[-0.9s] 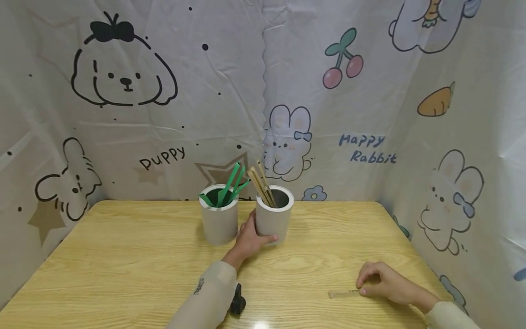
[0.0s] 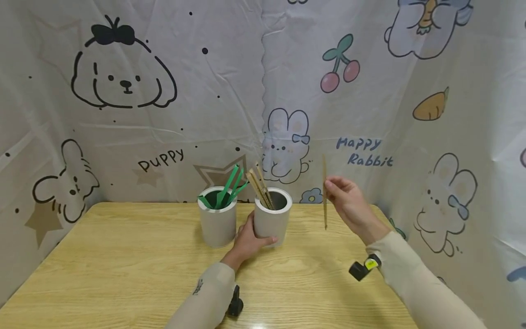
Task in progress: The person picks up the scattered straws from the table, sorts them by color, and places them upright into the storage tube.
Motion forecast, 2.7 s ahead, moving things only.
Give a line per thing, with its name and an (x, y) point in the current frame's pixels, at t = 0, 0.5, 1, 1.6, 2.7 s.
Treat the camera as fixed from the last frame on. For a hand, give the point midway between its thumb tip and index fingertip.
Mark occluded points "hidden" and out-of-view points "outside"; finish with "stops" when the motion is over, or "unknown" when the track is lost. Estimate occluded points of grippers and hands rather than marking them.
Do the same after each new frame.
tan paper-wrapped straw: (325, 192) (291, 157) hidden hidden hidden
right hand: (323, 182) (290, 150) (280, 182) (285, 193) (299, 219)

